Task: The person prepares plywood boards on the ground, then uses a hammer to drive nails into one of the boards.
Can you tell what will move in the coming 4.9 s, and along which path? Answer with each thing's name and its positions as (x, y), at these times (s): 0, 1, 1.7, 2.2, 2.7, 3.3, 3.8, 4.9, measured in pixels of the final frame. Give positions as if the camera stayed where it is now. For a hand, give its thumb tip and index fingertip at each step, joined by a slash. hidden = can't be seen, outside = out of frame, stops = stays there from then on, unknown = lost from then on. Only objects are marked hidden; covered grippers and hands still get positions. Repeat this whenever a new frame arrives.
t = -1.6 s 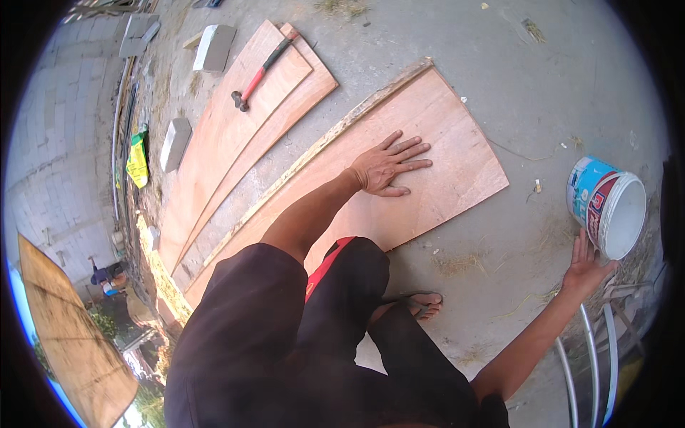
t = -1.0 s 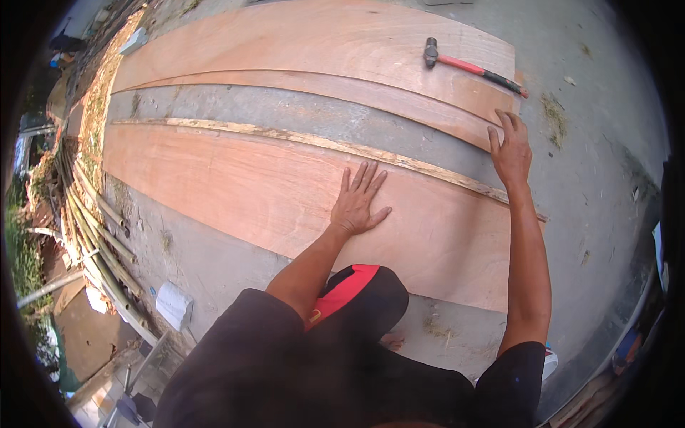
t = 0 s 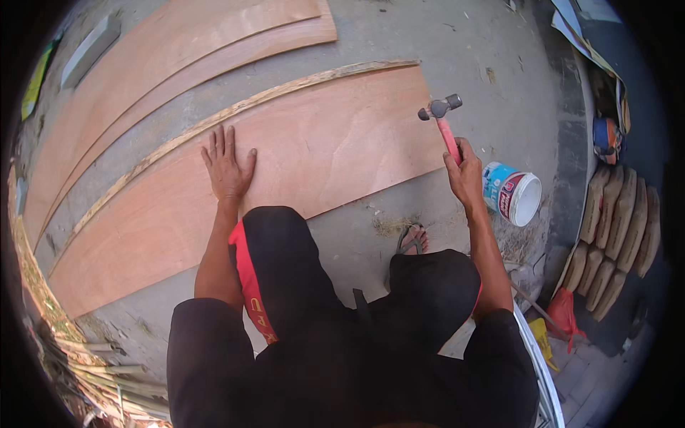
red-handled hammer: (449, 141) (457, 197) (451, 191) (448, 193) (437, 204) (431, 202) (451, 211) (453, 217)
left hand: (251, 151)/(228, 128) (387, 182)/(395, 148) unknown
right hand: (446, 153)/(451, 144) (455, 196)/(449, 193) (450, 189)/(446, 184) (447, 191)/(444, 186) (436, 201)/(432, 196) (430, 199)/(427, 194) (449, 215)/(455, 206) (430, 166)/(430, 164)

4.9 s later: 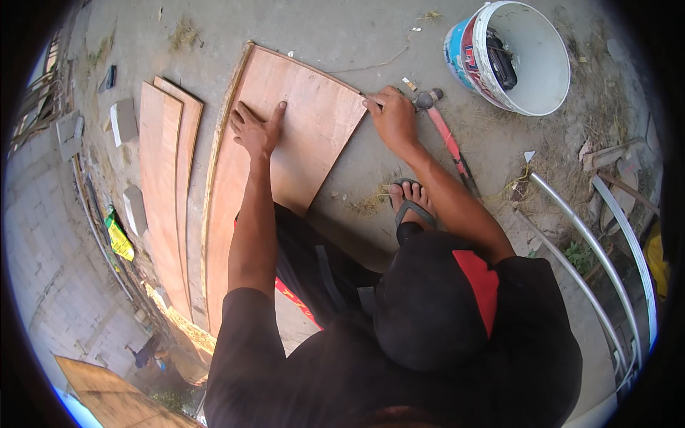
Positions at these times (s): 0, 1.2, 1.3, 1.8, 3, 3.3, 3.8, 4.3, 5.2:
red-handled hammer: (447, 136) (447, 136) (447, 136) (447, 136) (447, 128) (429, 102) (421, 106) (422, 105) (436, 154)
right hand: (366, 104)/(369, 99) (362, 108)/(366, 99) (362, 108)/(366, 99) (363, 109)/(367, 101) (449, 135)/(457, 124) (422, 103)/(421, 94) (417, 110)/(417, 101) (414, 110)/(413, 103) (512, 61)/(503, 54)

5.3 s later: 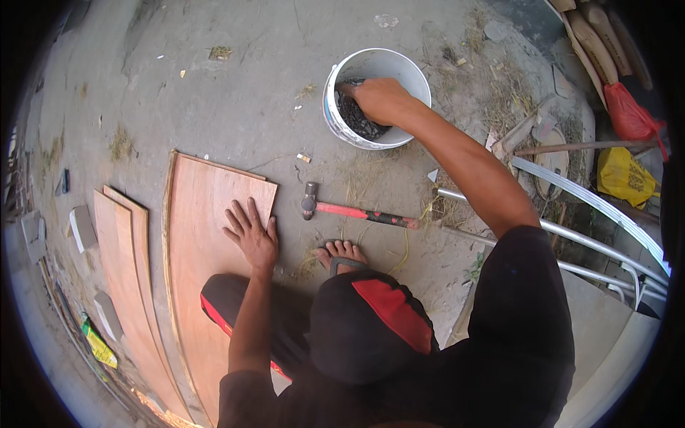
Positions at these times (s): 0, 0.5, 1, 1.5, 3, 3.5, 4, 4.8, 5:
small nail: hidden hidden hidden hidden hidden (271, 197) (294, 188) (278, 211) (263, 193)
left hand: (272, 218)/(249, 199) (271, 223)/(247, 204) (273, 218)/(249, 200) (291, 208)/(265, 191) (291, 207)/(261, 188) (278, 214)/(254, 193) (276, 219)/(251, 199) (284, 214)/(280, 212) (262, 195)/(261, 193)
right hand: (366, 102)/(359, 102) (369, 100)/(369, 101) (362, 102)/(366, 98) (363, 86)/(366, 78) (389, 87)/(394, 71) (275, 203)/(272, 198) (290, 188)/(292, 188) (296, 206)/(295, 197) (335, 212)/(333, 194)

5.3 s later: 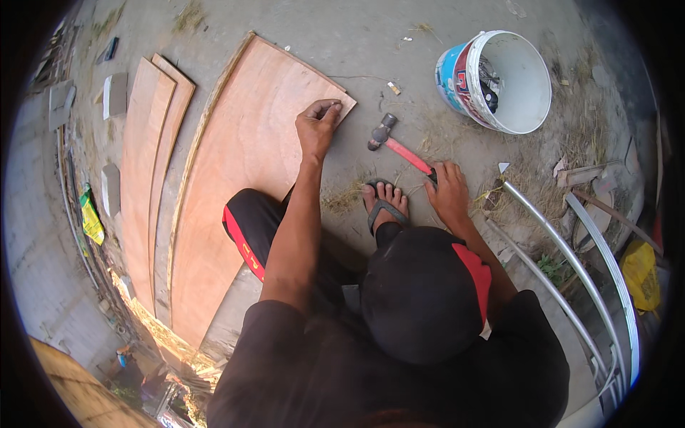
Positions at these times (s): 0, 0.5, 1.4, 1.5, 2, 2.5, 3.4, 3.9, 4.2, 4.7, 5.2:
red-handled hammer: (415, 160) (417, 165) (380, 136) (382, 140) (392, 136) (389, 140) (393, 125) (397, 132) (396, 129) (406, 134) (396, 124)
left hand: (339, 106)/(338, 105) (341, 108)/(340, 107) (342, 109)/(341, 104) (343, 111)/(342, 106) (340, 108)/(339, 104) (335, 129)/(319, 105) (338, 132)/(320, 106) unknown
right hand: (428, 181)/(435, 165) (427, 184)/(435, 178) (396, 157)/(401, 150) (395, 160)/(403, 153) (398, 149)/(403, 148) (395, 155)/(403, 155) (401, 150)/(405, 142) (400, 150)/(403, 143) (402, 155)/(409, 149) (410, 159)/(411, 152) (407, 144)/(416, 140)

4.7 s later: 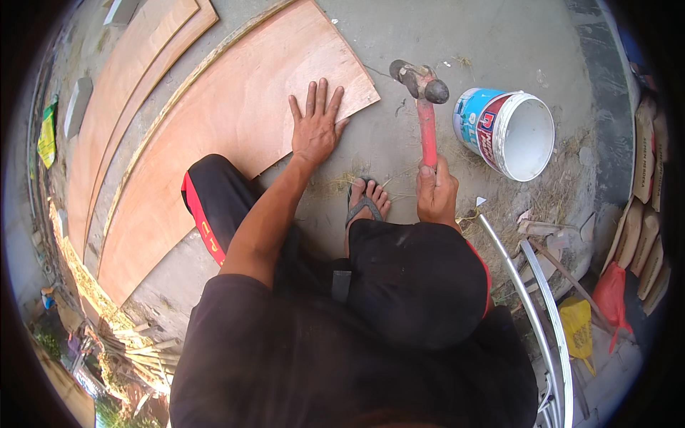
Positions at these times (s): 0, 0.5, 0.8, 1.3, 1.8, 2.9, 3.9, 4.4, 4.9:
red-handled hammer: (429, 144) (414, 131) (433, 154) hidden hidden (427, 159) stops
right hand: (421, 167)/(421, 162) (415, 153)/(421, 152) (444, 157)/(451, 151) (328, 96)/(330, 82) (342, 124)/(342, 128) (297, 148)/(307, 144) (234, 105)/(240, 70) (254, 126)/(269, 92) outside

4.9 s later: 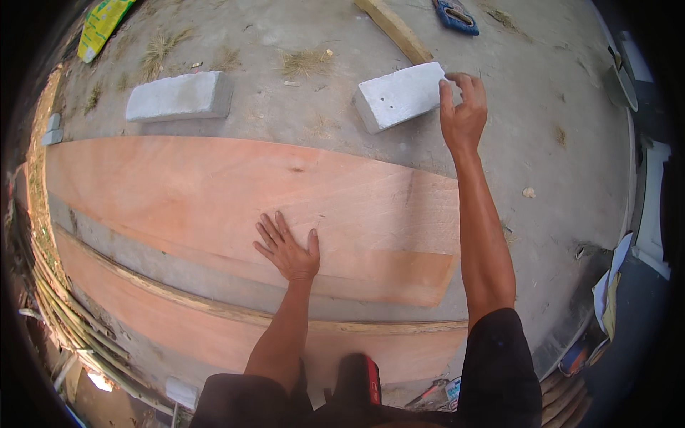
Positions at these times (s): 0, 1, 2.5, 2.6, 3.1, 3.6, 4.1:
long plywood board with wooden edging: (252, 342) (252, 342) (357, 371) (356, 371) (360, 359) (368, 364) (370, 361)
short wooden block: (396, 30) (415, 350) (392, 371) (392, 371) (392, 371) (404, 366) (408, 369)
left hand: (313, 231)/(275, 212) (321, 217)/(288, 196) (374, 361)/(373, 352) (375, 361)/(373, 351) (380, 356)/(381, 349) (379, 365)/(379, 358) (377, 365)/(375, 357)
right hand: (444, 83)/(448, 76) (405, 378)/(416, 367) (435, 350)/(436, 344) (435, 349)/(435, 344) (429, 371)/(435, 363) (395, 384)/(412, 381) (400, 381)/(417, 379)

